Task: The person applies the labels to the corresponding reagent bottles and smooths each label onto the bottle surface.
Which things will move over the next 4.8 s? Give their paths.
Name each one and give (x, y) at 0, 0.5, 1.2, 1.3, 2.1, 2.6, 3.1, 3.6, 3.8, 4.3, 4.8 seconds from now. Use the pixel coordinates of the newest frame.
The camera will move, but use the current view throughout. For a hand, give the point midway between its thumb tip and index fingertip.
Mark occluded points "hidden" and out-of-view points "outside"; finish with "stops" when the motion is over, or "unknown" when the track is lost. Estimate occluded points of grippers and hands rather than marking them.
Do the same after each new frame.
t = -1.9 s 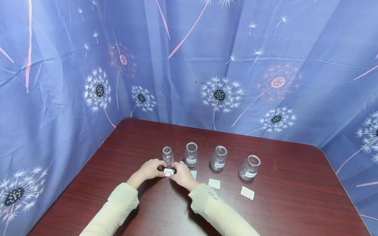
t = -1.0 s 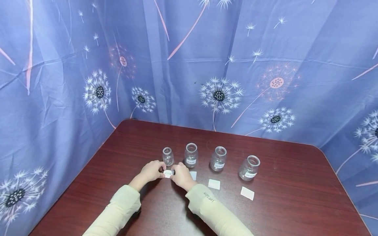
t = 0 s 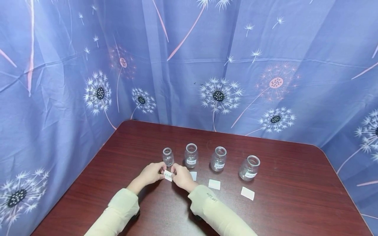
white adhesive label with writing: (168, 175) (167, 170) (168, 166) (168, 166) (169, 170) (171, 172) (172, 175) (172, 175) (173, 175) (173, 176) (172, 178)
white label backing paper: (168, 177) (167, 171) (168, 166) (168, 167) (169, 171) (171, 173) (172, 175) (172, 176) (173, 176) (172, 176) (171, 179)
left hand: (166, 175) (166, 171) (167, 166) (167, 165) (169, 169) (171, 170) (170, 170) (170, 172) (171, 172) (171, 173) (173, 175)

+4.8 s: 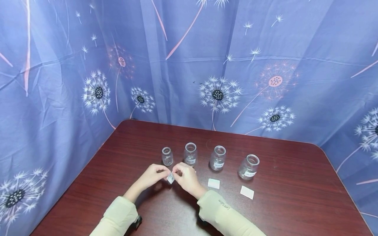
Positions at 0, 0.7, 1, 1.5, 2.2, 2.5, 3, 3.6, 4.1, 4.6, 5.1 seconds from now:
white adhesive label with writing: (171, 178) (171, 178) (172, 177) (172, 172) (177, 175) (176, 175) (175, 178) (172, 171) (170, 169) (167, 165) (166, 163)
left hand: (172, 174) (171, 175) (172, 173) (171, 172) (164, 173) (168, 168) (175, 172) (170, 171) (167, 169) (165, 165) (164, 163)
right hand: (176, 174) (175, 175) (176, 174) (178, 173) (181, 171) (181, 171) (178, 174) (179, 168) (176, 169) (174, 164) (172, 163)

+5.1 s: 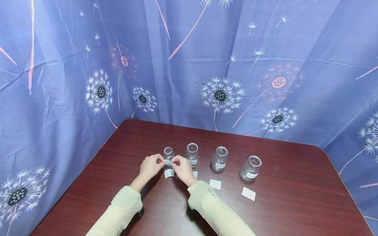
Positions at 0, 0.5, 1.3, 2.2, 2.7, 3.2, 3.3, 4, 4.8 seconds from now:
left hand: (166, 163) (165, 161) (171, 157) (169, 160) (169, 161) stops

